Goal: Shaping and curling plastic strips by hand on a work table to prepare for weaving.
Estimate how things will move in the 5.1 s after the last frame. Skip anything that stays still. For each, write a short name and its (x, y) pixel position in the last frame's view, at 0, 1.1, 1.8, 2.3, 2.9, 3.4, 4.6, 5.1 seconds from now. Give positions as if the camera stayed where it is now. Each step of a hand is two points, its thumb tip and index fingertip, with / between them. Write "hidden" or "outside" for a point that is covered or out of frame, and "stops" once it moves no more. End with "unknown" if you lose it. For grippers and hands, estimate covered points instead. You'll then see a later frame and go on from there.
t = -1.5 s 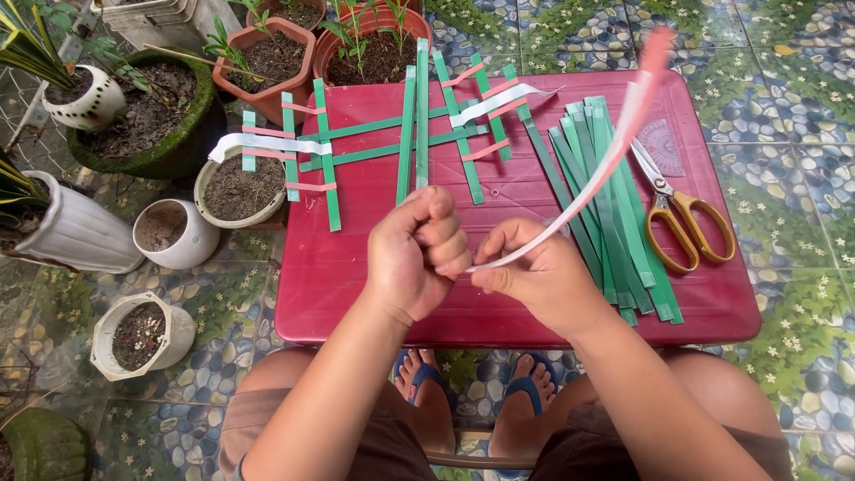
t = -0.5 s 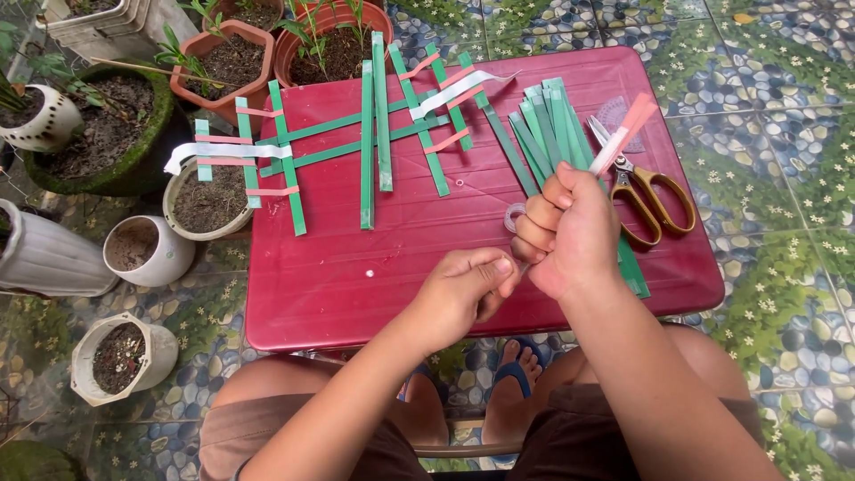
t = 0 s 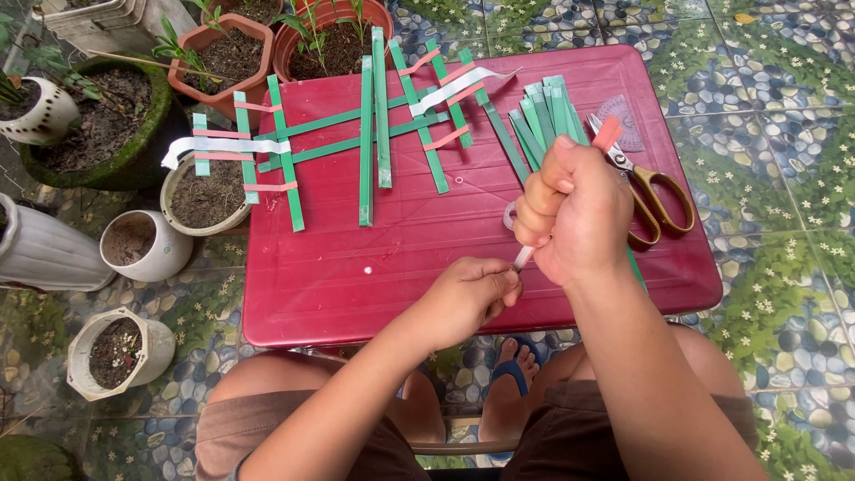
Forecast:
bunch of pink and white plastic strips: (532, 246) (514, 264) (506, 266) (512, 262) (507, 243) (522, 242) stops
left hand: (516, 276)/(514, 305) (503, 262)/(510, 277) (452, 266)/(461, 296) (435, 216)/(440, 244) (389, 204)/(391, 227) (442, 220)/(440, 239) (481, 245)/(483, 271) (490, 251)/(490, 282)
right hand: (558, 144)/(572, 191) (479, 237)/(510, 278) (471, 252)/(466, 268) (580, 138)/(572, 143) (533, 168)/(526, 233) (527, 181)/(539, 229) (531, 178)/(540, 221) (529, 173)/(539, 218)

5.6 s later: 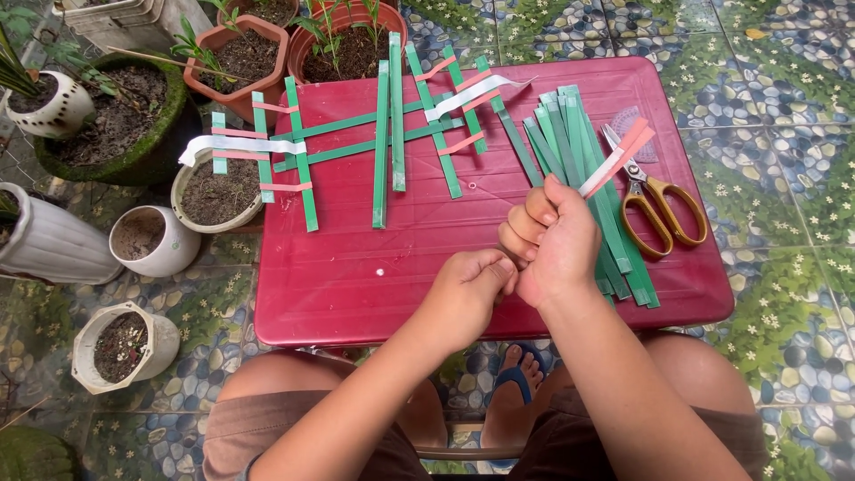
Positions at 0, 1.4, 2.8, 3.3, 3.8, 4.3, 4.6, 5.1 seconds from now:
bunch of pink and white plastic strips: (537, 243) (525, 252) (534, 247) (536, 250) (537, 248) (474, 231) (467, 228) (476, 244)
left hand: (508, 260)/(511, 292) (420, 211)/(418, 232) (506, 285)/(503, 308) (504, 286)/(504, 310) (504, 279)/(504, 305) (355, 183)/(355, 207) (341, 180)/(341, 205) (320, 187)/(369, 216)
right hand: (548, 178)/(554, 224) (536, 191)/(541, 236) (522, 198)/(537, 247) (538, 190)/(549, 239) (541, 182)/(554, 230) (534, 177)/(515, 170) (521, 187)/(488, 187) (536, 175)/(515, 200)

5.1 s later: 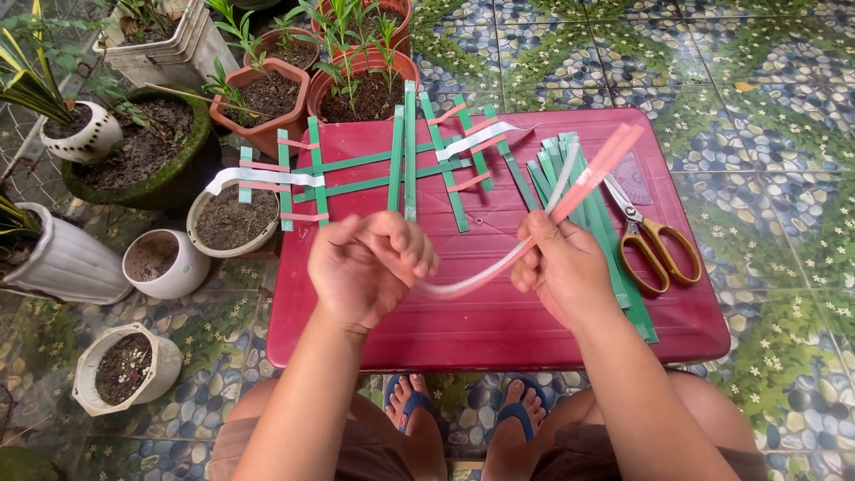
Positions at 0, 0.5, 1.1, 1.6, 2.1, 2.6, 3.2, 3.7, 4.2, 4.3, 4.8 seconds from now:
bunch of pink and white plastic strips: (484, 275) (479, 336) (482, 338) (483, 340) (482, 341) (474, 336) (463, 334) (484, 336) (487, 339) (484, 340) (509, 348)
left hand: (345, 219)/(387, 246) (462, 246)/(471, 248) (460, 239)/(459, 228) (462, 243)/(451, 228) (466, 243)/(456, 227) (452, 234)/(456, 226) (442, 225)/(443, 212) (450, 231)/(454, 227) (455, 234)/(457, 231) (456, 235)/(457, 229) (452, 230)/(458, 203)
right hand: (538, 214)/(519, 235) (463, 276)/(468, 315) (463, 271)/(469, 327) (463, 270)/(469, 334) (461, 276)/(470, 336) (466, 268)/(451, 325) (487, 245)/(461, 263) (469, 260)/(461, 300) (459, 271)/(449, 314) (459, 270)/(451, 315) (469, 274)/(491, 316)

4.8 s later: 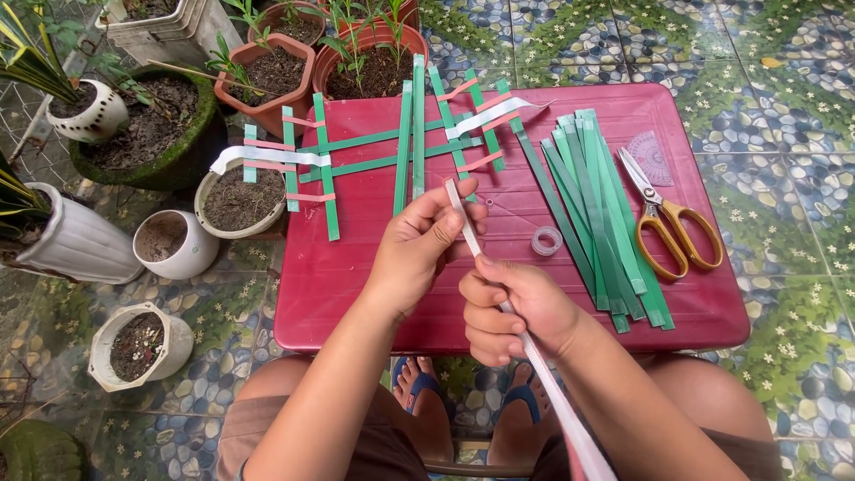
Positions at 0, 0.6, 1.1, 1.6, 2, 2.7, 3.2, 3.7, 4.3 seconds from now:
bunch of pink and white plastic strips: (521, 334) (513, 339) (507, 291) (468, 225) (468, 231) (461, 203) (549, 222) (572, 208) (569, 198)
left hand: (463, 211)/(470, 182) (461, 213)/(453, 171) (509, 255)/(496, 227) (469, 237)/(470, 241) (464, 242)/(468, 248) (476, 223)/(495, 227) (491, 254)/(517, 276) (427, 214)/(463, 218) (474, 228)/(488, 241)
right hand: (480, 257)/(503, 300) (468, 256)/(476, 294) (536, 210)/(513, 245) (580, 193)/(595, 167) (526, 232)/(534, 216) (469, 255)/(469, 281) (514, 229)/(493, 240) (558, 190)/(537, 217) (533, 194)/(529, 231)

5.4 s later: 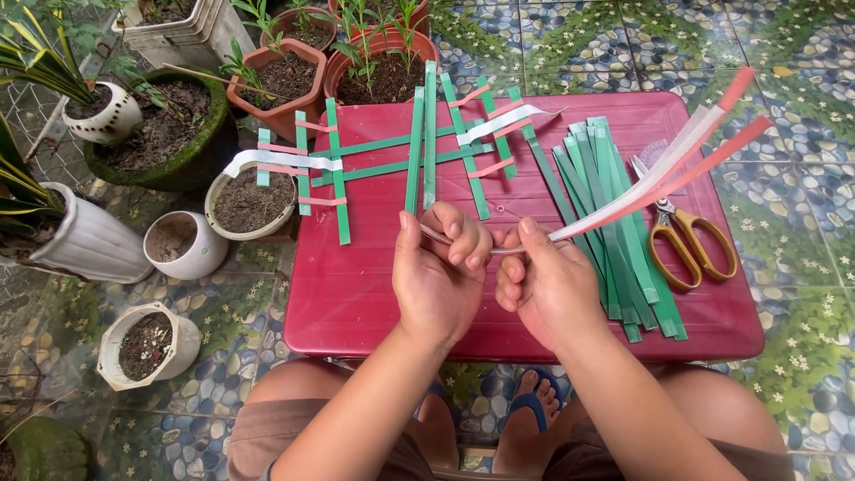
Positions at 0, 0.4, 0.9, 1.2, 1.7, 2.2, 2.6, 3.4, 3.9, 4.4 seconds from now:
bunch of pink and white plastic strips: (568, 232) (578, 222) (578, 199) (580, 200) (560, 215) (564, 217) (559, 215) (559, 230) (569, 231) (574, 243)
left hand: (397, 214)/(446, 237) (401, 210)/(420, 238) (380, 206)/(398, 234) (378, 206)/(399, 235) (375, 206)/(395, 236) (374, 205)/(394, 236) (364, 204)/(386, 236) (369, 210)/(399, 251) (368, 206)/(386, 245) (378, 196)/(396, 242)
right hand: (528, 220)/(507, 243) (548, 219)/(517, 222) (587, 202)/(576, 196) (583, 202)/(577, 195) (572, 212)/(568, 210) (569, 212)/(562, 204) (553, 226)/(551, 218) (526, 240)/(535, 226) (520, 252)/(509, 222) (540, 225)/(522, 248)

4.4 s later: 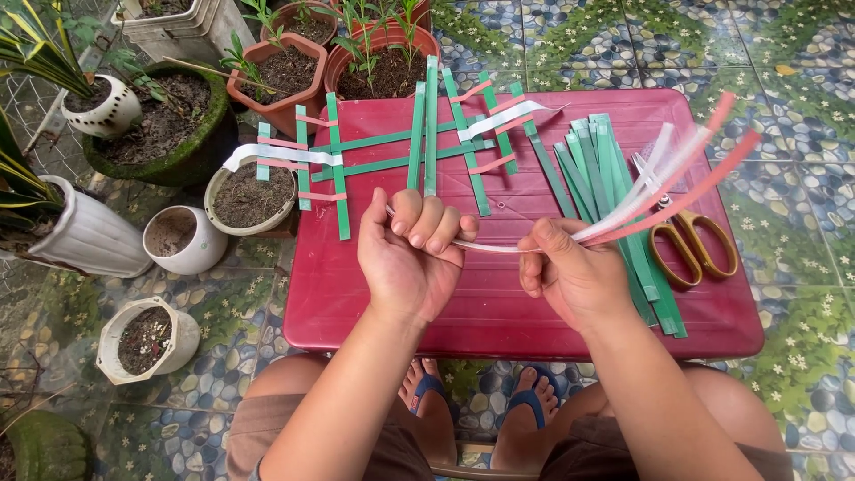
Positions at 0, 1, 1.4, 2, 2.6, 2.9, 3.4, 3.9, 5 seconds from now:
bunch of pink and white plastic strips: (577, 239) (583, 238) (578, 238) (564, 244) (568, 244) (568, 249) (568, 265) (561, 269) (563, 260)
left hand: (380, 190)/(398, 236) (395, 176)/(424, 201) (389, 176)/(419, 207) (383, 183)/(400, 235) (392, 186)/(413, 241) (388, 190)/(402, 243) (437, 199)/(440, 253) (485, 220)/(474, 265) (425, 249)/(458, 297)
right hand: (542, 221)/(524, 244) (552, 212)/(531, 238) (548, 214)/(525, 241) (538, 220)/(516, 252) (541, 220)/(521, 252) (542, 220)/(514, 252) (587, 210)/(584, 274) (551, 228)/(571, 272) (560, 220)/(557, 256)

